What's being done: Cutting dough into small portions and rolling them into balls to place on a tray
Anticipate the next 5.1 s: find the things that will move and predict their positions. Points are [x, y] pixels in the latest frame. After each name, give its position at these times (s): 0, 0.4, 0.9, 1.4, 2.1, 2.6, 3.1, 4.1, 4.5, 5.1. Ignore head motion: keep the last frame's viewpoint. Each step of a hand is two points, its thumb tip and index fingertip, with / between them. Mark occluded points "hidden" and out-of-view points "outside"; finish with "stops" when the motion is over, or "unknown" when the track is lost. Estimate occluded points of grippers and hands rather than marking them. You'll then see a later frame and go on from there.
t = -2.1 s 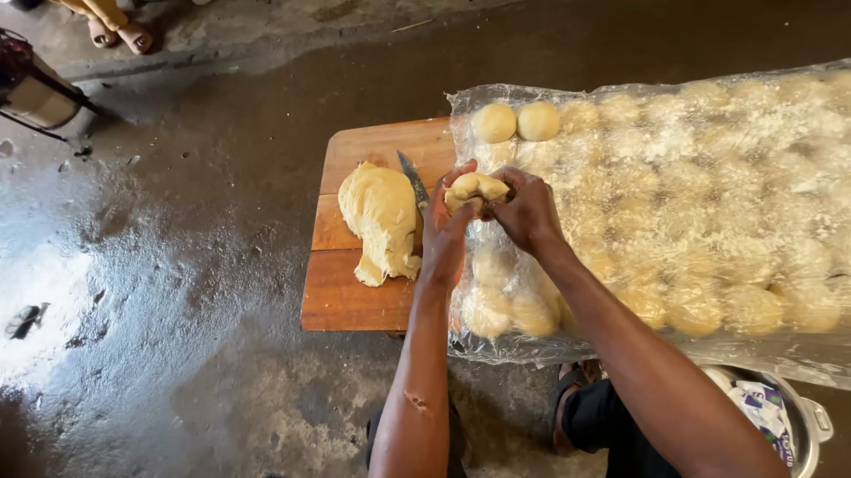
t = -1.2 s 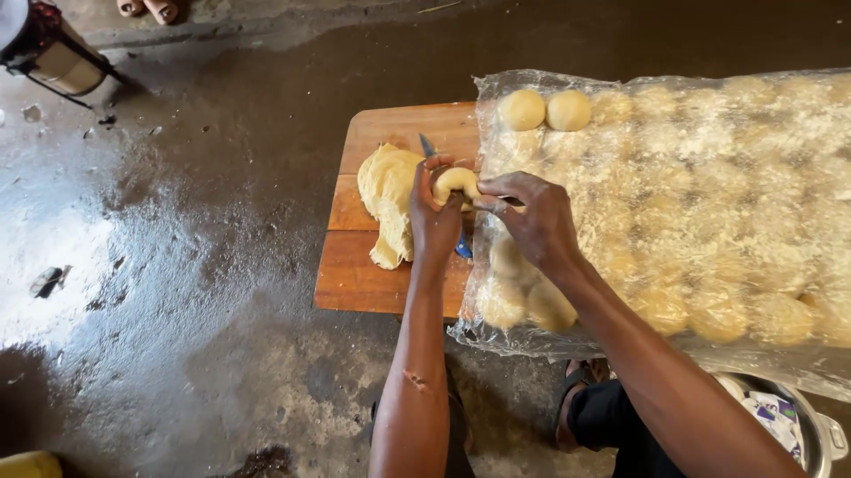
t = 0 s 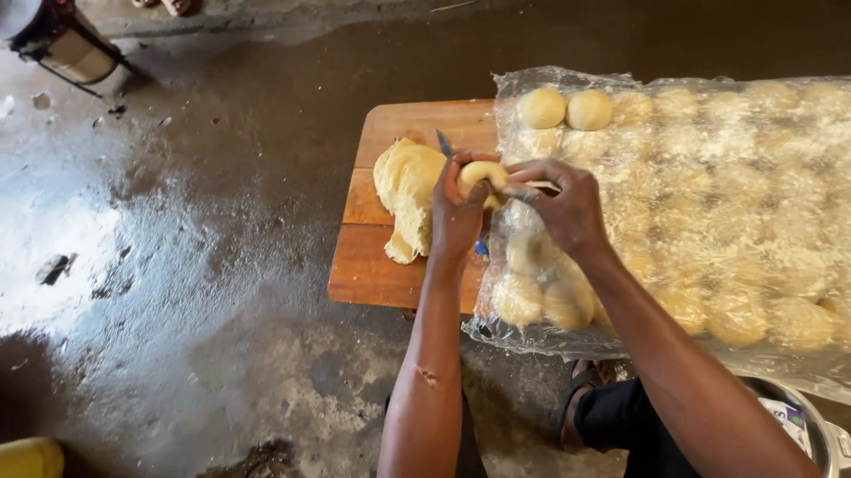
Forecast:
small dough ball: [483, 179] [489, 181] [507, 182] [507, 181] [378, 179] [439, 176] [482, 178] [496, 172] [502, 170] [480, 176]
left hand: [484, 183]/[482, 156] [502, 182]/[489, 156] [511, 186]/[504, 159] [531, 174]/[515, 155] [389, 180]/[375, 158] [440, 174]/[443, 147] [486, 185]/[489, 146] [499, 175]/[501, 143] [498, 170]/[501, 139] [442, 154]/[477, 145]
right hand: [503, 188]/[511, 178] [504, 188]/[511, 172] [516, 185]/[528, 168] [526, 187]/[529, 175] [450, 212]/[445, 186] [483, 170]/[478, 164] [490, 193]/[498, 170] [508, 179]/[517, 163] [513, 178]/[527, 152] [482, 200]/[501, 154]

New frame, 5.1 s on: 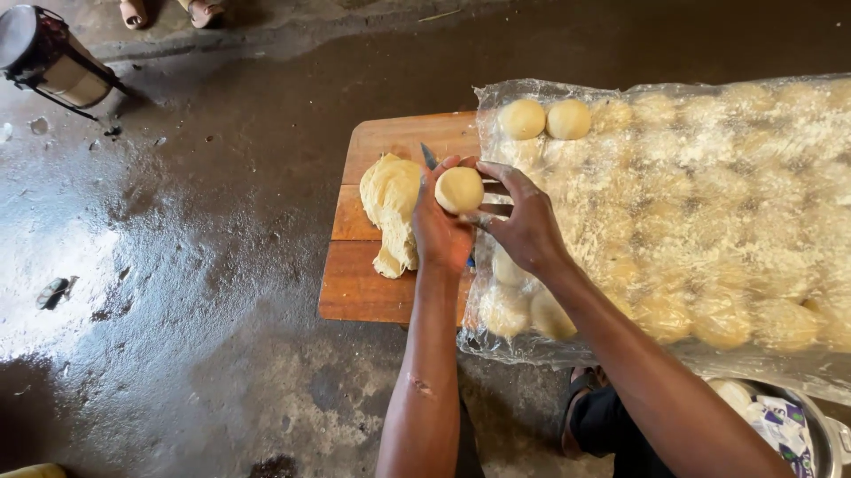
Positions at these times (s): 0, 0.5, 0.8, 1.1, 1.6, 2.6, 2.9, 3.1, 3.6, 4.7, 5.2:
small dough ball: [459, 190] [497, 187] [609, 100] [616, 115] stops
blue-handled knife: [429, 158] [429, 158] [429, 158] [429, 158] [429, 158] [413, 172] [364, 200] [372, 277] [422, 341] [346, 285] [345, 322]
large dough lump: [391, 207] [391, 207] [391, 207] [391, 207] [391, 207] [405, 211] [395, 224] [395, 224] [389, 231] [406, 231] [406, 231]
left hand: [420, 171]/[455, 160] [470, 170]/[485, 153] [454, 160]/[453, 150] [448, 158]/[452, 150] [408, 163]/[420, 156] [391, 182]/[379, 171] [390, 212]/[380, 196] [361, 217]/[349, 209] [379, 234]/[356, 230] [386, 270]/[360, 251] [368, 272]/[345, 259]
right hand: [461, 215]/[479, 167] [486, 209]/[508, 162] [592, 120]/[628, 89] [614, 119]/[642, 99] [598, 114]/[632, 80] [441, 200]/[439, 165] [412, 220]/[398, 192] [436, 300]/[421, 274] [489, 347]/[475, 304] [415, 292]/[405, 266] [415, 333]/[411, 328]

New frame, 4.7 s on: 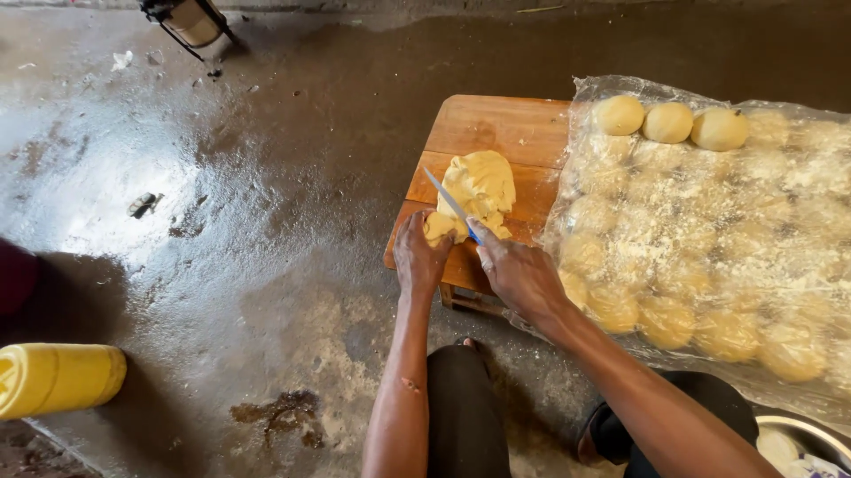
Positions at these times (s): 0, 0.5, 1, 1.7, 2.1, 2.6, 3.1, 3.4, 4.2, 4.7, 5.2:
small dough ball: [440, 227] [423, 230] [481, 219] [499, 179] [486, 187] [481, 178] [520, 193] [541, 192] [563, 183] [488, 165] [506, 185]
blue-handled knife: [460, 215] [454, 245] [585, 143] stops
left hand: [455, 237]/[433, 215] [434, 237]/[415, 221] [483, 229]/[501, 203] [499, 180]/[492, 139] [488, 180]/[488, 158] [484, 183]/[481, 162] [522, 192]/[536, 168] [545, 183]/[550, 142] [563, 195]/[577, 165] [488, 174]/[486, 142] [505, 182]/[503, 161]
right hand: [487, 257]/[479, 233] [480, 293]/[473, 290] [512, 229]/[517, 188] [529, 198]/[538, 183] [518, 185]/[512, 177] [495, 231]/[500, 219] [542, 204]/[546, 185] [536, 207]/[552, 176] [561, 194]/[576, 177] [501, 235]/[508, 221] [499, 239]/[497, 229]

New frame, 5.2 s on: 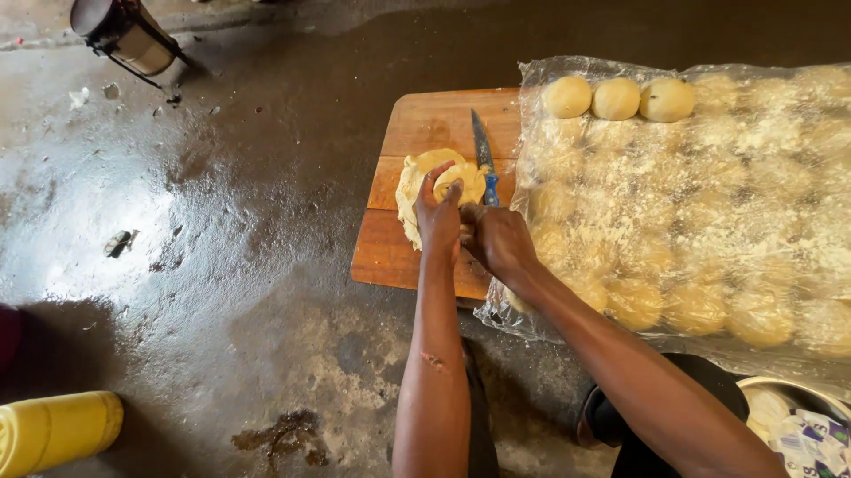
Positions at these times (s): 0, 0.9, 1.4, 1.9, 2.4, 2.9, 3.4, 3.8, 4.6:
small dough ball: [459, 185] [513, 175] [492, 181] [527, 181] [532, 175] [524, 169] [526, 171] [524, 170] [536, 177]
left hand: [458, 181]/[453, 160] [509, 185]/[512, 155] [494, 184]/[481, 152] [538, 181]/[521, 163] [541, 172]/[525, 150] [535, 166]/[521, 144] [535, 173]/[527, 147] stops
right hand: [462, 239]/[460, 229] [514, 192]/[522, 156] [506, 193]/[504, 173] [520, 185]/[536, 169] [527, 176]/[543, 161] [529, 187]/[546, 163] [528, 190]/[542, 168] [537, 185]/[549, 160] [559, 185]/[565, 176]

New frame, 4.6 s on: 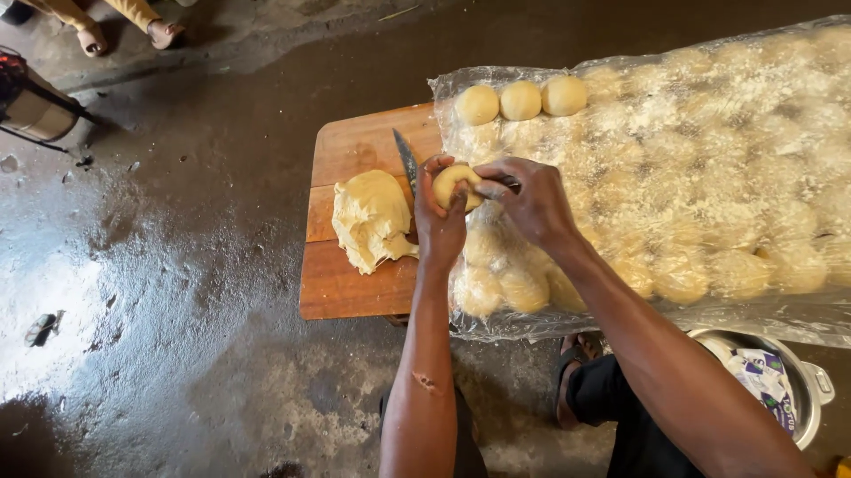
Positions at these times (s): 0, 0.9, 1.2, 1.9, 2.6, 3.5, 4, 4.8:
small dough ball: [457, 186] [479, 183] [487, 178] [448, 184] [502, 168] [611, 85] stops
blue-handled knife: [410, 165] [410, 165] [410, 165] [410, 165] [410, 165] [410, 165] [411, 183] [359, 187]
left hand: [461, 183]/[448, 161] [485, 181]/[472, 160] [490, 182]/[481, 151] [409, 167]/[436, 152] [451, 157]/[460, 133] [416, 163]/[435, 149] [332, 207]/[322, 203] [372, 212]/[351, 203]
right hand: [482, 189]/[486, 180] [490, 196]/[496, 164] [498, 189]/[506, 166] [472, 208]/[477, 169] [492, 184]/[513, 142] [601, 84]/[639, 63] [428, 238]/[428, 214] [391, 218]/[387, 204]

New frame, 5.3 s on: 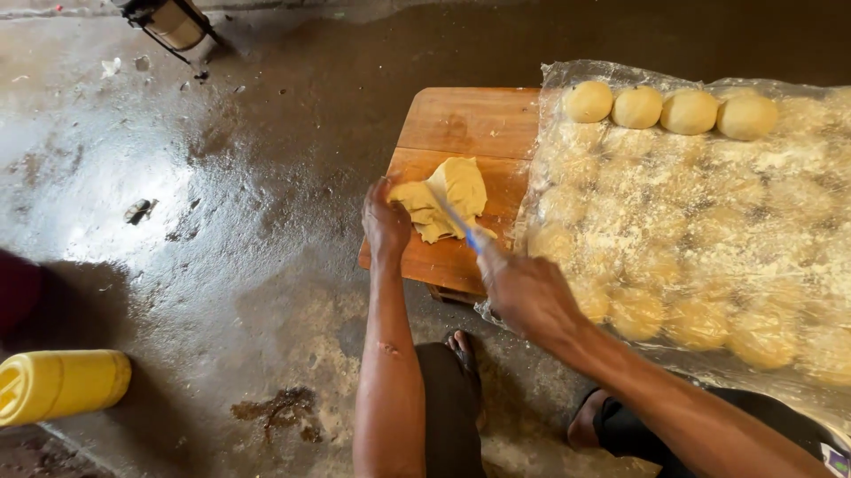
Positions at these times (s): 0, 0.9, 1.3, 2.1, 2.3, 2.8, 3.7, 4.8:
small dough piece: hidden [386, 228] [387, 237] [459, 217] [500, 183] [511, 174] [524, 179] [515, 165]
blue-handled knife: [464, 228] [412, 249] [397, 229] [515, 208] stops
left hand: [395, 204]/[399, 176] [383, 237]/[369, 214] [388, 252]/[383, 229] [457, 225]/[453, 172] [494, 192]/[504, 135] [515, 183]/[513, 135] [523, 178]/[533, 139] [518, 169]/[513, 139]
right hand: [482, 256]/[485, 253] [441, 269]/[454, 277] [414, 242]/[428, 259] [455, 230]/[459, 190] [496, 198]/[509, 165] [528, 188]/[527, 176] [524, 193]/[540, 168] [530, 181]/[538, 166]

